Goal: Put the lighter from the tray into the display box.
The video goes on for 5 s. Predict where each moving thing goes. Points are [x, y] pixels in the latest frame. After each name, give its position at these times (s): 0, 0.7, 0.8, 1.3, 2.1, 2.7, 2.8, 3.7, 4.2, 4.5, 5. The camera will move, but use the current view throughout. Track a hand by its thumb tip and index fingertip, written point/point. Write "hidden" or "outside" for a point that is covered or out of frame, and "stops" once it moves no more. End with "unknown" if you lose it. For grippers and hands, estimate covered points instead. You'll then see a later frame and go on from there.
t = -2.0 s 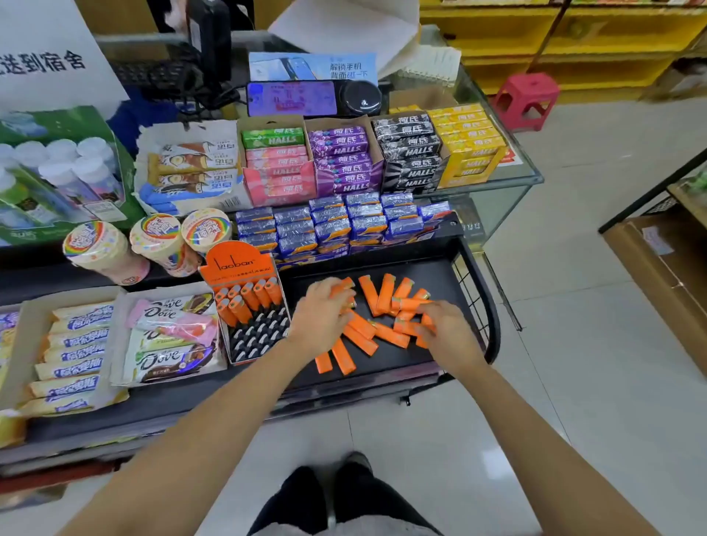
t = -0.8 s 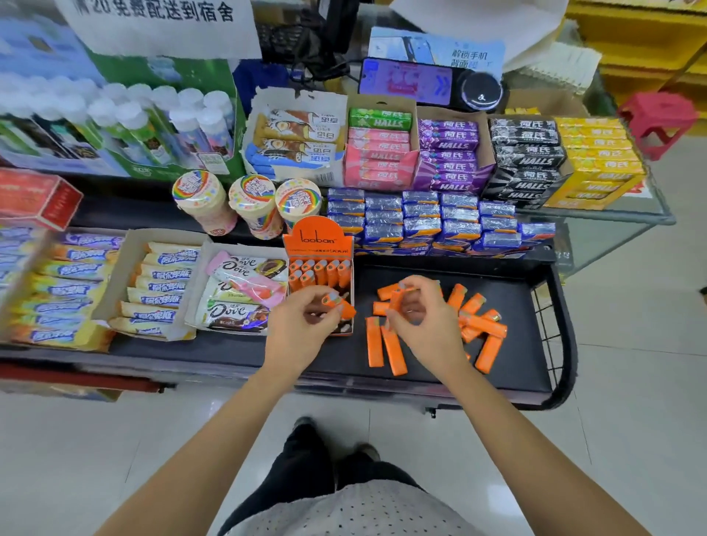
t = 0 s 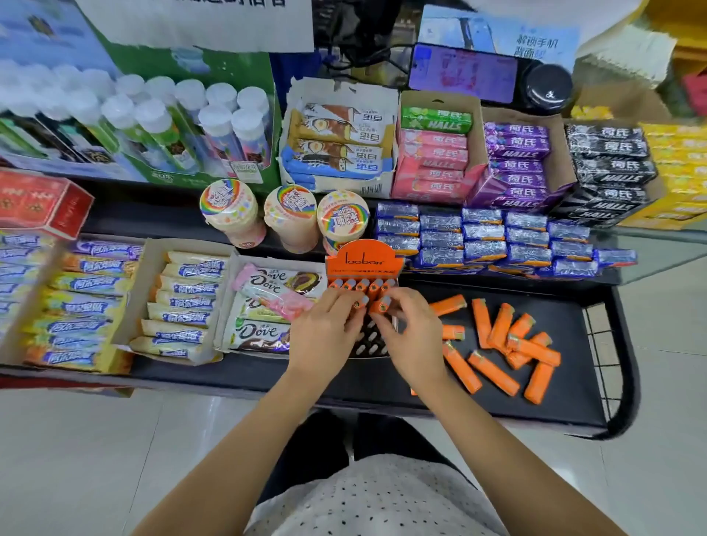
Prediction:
orange lighter: [502, 326] [502, 326] [502, 326] [502, 326] [502, 326] [502, 326] [509, 320] [391, 329] [334, 316] stops
orange lighter: [534, 350] [534, 350] [534, 350] [534, 350] [534, 350] [526, 350] [533, 346] [447, 309] [395, 304] [392, 301] [387, 300]
left hand: [362, 306]/[357, 297] [359, 300]/[356, 293] [359, 300]/[356, 294] [359, 304]/[358, 295] [467, 351]/[471, 327] [508, 338]/[492, 317] [500, 334]/[490, 320] [390, 336]/[384, 318] [338, 315]/[330, 308] [335, 317]/[328, 313] [334, 316]/[326, 315]
right hand: [376, 314]/[381, 296] [373, 312]/[380, 293] [371, 313]/[378, 294] [378, 303]/[380, 296] [530, 355]/[532, 340] [531, 363]/[537, 349] [537, 363]/[546, 347] [436, 320]/[448, 295] [390, 310]/[397, 298] [384, 308]/[396, 293] [382, 310]/[394, 290]

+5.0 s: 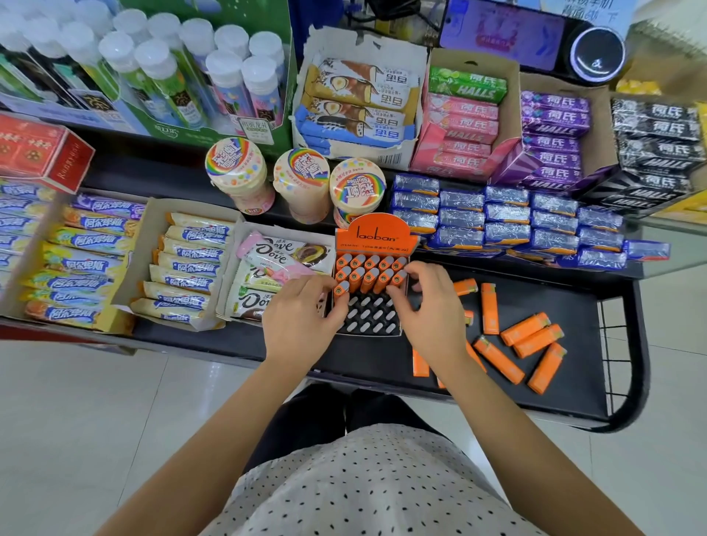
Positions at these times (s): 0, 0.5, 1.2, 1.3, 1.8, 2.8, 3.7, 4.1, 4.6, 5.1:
orange lighter: [421, 360] [421, 360] [421, 360] [421, 360] [435, 343] [356, 299] [351, 287] [352, 289] [353, 287] [352, 293]
orange lighter: [499, 360] [499, 360] [499, 360] [499, 360] [496, 351] [386, 296] [375, 296] [367, 294] stops
left hand: [341, 292]/[333, 290] [358, 293]/[333, 279] [433, 341]/[414, 310] [430, 343]/[413, 328] [427, 347]/[420, 341] [366, 299]/[356, 290] [358, 290]/[350, 282] [353, 293]/[348, 280] [354, 290]/[352, 280] [450, 361]/[432, 336]
right hand: [390, 289]/[405, 269] [408, 288]/[423, 266] [489, 357]/[498, 346] [487, 364]/[495, 348] [492, 356]/[501, 349] [375, 303]/[380, 290] [372, 304]/[374, 286] [377, 305]/[372, 277] [395, 318]/[395, 277] [468, 333]/[473, 328]

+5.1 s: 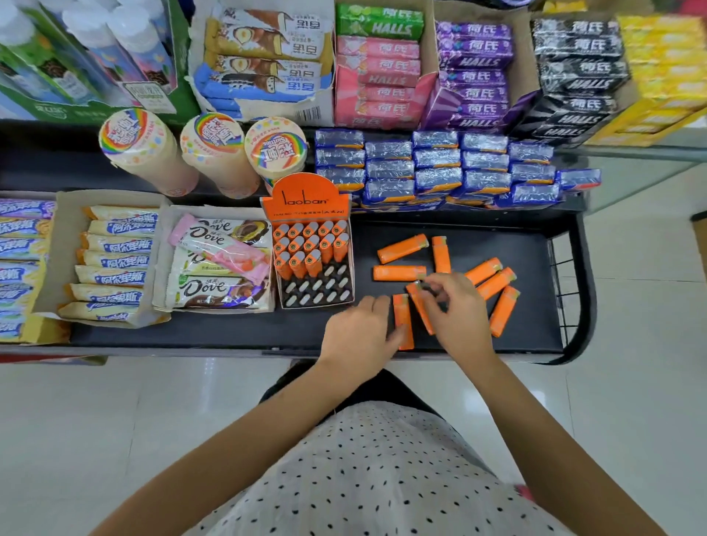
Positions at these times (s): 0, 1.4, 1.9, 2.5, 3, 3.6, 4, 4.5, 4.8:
orange lighter: [403, 322] [324, 261] [323, 255] [324, 258] [327, 251] [328, 261] hidden hidden hidden
orange lighter: [421, 306] [364, 260] [356, 248] [347, 255] [343, 256] [343, 259] hidden hidden hidden
orange lighter: [442, 256] [442, 256] [442, 256] [442, 256] [442, 256] [442, 256] [442, 256] [450, 256] [458, 263]
left hand: [404, 319]/[387, 297] [332, 262]/[323, 242] [330, 256]/[323, 242] [326, 262]/[321, 245] [322, 263]/[326, 250] [427, 279]/[437, 256] [459, 263]/[437, 236] [451, 268]/[451, 239] [461, 276]/[465, 242]
right hand: [421, 289]/[426, 283] [354, 255]/[366, 242] [345, 255]/[350, 245] [340, 262]/[348, 241] [347, 267]/[346, 250] [468, 272]/[470, 258] [494, 299]/[517, 302] [501, 300]/[512, 296] [499, 300]/[513, 290]

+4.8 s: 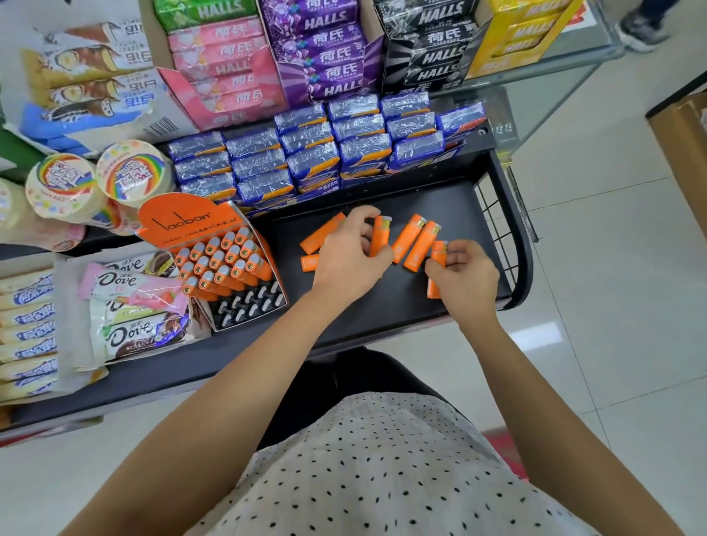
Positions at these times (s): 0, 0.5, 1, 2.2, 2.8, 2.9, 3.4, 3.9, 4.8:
orange lighter: [379, 235] [299, 276] [189, 320] [202, 299] [200, 298] [198, 298] hidden hidden hidden
orange lighter: [436, 267] [340, 269] [236, 299] [220, 300] [207, 301] [206, 302] hidden hidden hidden
orange lighter: [312, 263] [312, 263] [312, 263] [312, 263] [312, 263] [312, 263] [312, 263] [312, 263] [341, 259]
left hand: [382, 249]/[379, 213] [305, 288]/[289, 245] [198, 318]/[170, 301] [209, 303]/[185, 304] [191, 308]/[195, 300] [192, 309]/[196, 300] [247, 291]/[254, 274] [330, 229]/[332, 205] [325, 252]/[326, 221]
right hand: [431, 261]/[443, 247] [339, 264]/[347, 242] [236, 304]/[239, 271] [223, 311]/[225, 286] [227, 301]/[215, 279] [238, 302]/[216, 277] [299, 284]/[288, 267] [351, 259]/[355, 237] [353, 254]/[348, 241]

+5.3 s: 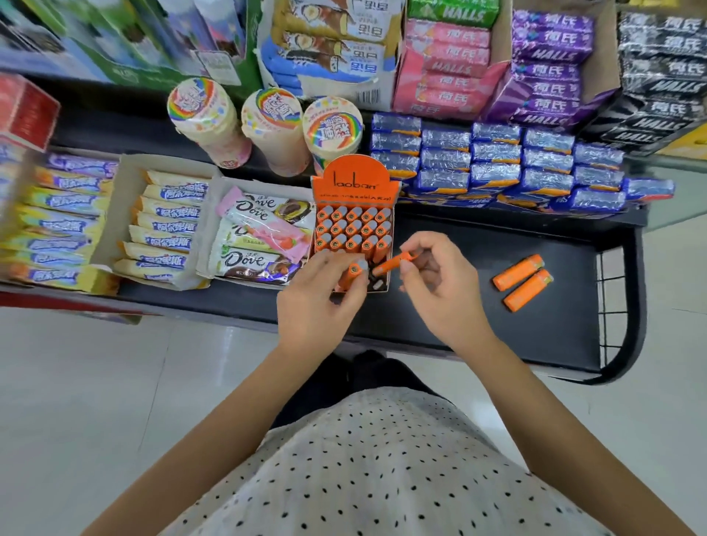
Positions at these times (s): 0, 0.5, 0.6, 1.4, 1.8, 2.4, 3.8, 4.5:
orange lighter: [351, 275] [354, 266] [354, 264] [351, 258] [351, 260] [352, 262] hidden hidden
orange lighter: [394, 263] [379, 267] [378, 266] [368, 260] [372, 263] [367, 263] hidden hidden
orange lighter: [518, 272] [518, 272] [518, 272] [518, 272] [518, 272] [518, 272] [505, 272] [349, 285]
orange lighter: [528, 290] [528, 290] [528, 290] [528, 290] [528, 290] [528, 290] [522, 301] [424, 261]
left hand: [360, 272]/[358, 259] [360, 263]/[349, 255] [361, 262]/[349, 250] [336, 264]/[346, 246] [327, 272]/[347, 248] [331, 271]/[350, 253] [502, 284]/[499, 273] [351, 293]/[342, 282]
right hand: [403, 263]/[402, 248] [375, 273]/[377, 255] [375, 273]/[377, 253] [372, 266]/[370, 247] [366, 269]/[372, 253] [385, 281]/[385, 244] [521, 299]/[527, 297] [414, 263]/[415, 260]

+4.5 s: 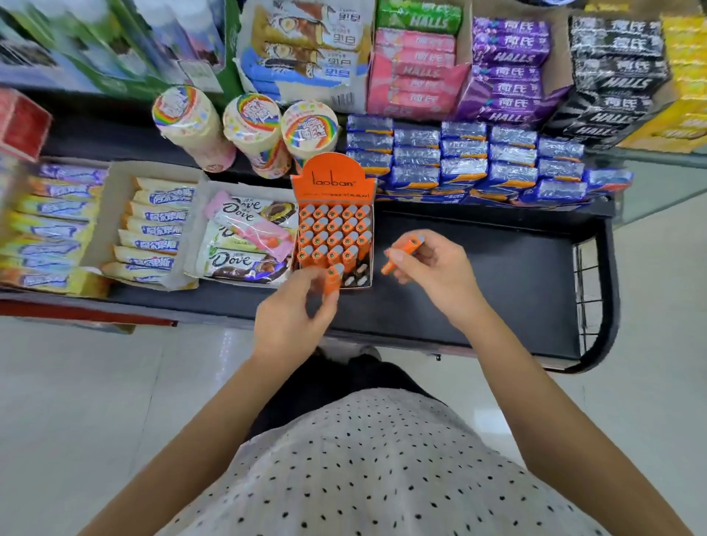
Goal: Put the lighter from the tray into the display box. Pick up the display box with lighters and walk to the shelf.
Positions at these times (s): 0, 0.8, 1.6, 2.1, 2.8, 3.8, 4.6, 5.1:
orange lighter display box: [335, 222] [335, 222] [335, 222] [362, 243] [406, 241] outside outside outside
orange lighter: [333, 281] [305, 272] [304, 269] hidden hidden hidden hidden hidden
orange lighter: [402, 254] [368, 256] [364, 259] hidden hidden hidden hidden hidden
left hand: [333, 286]/[324, 276] [308, 279]/[300, 273] [306, 273]/[295, 271] [366, 278]/[320, 249] [373, 248]/[378, 238] outside outside outside
right hand: [393, 256]/[393, 253] [359, 263]/[373, 242] [371, 267]/[376, 271] [400, 288]/[407, 286] [449, 245]/[422, 239] outside outside outside

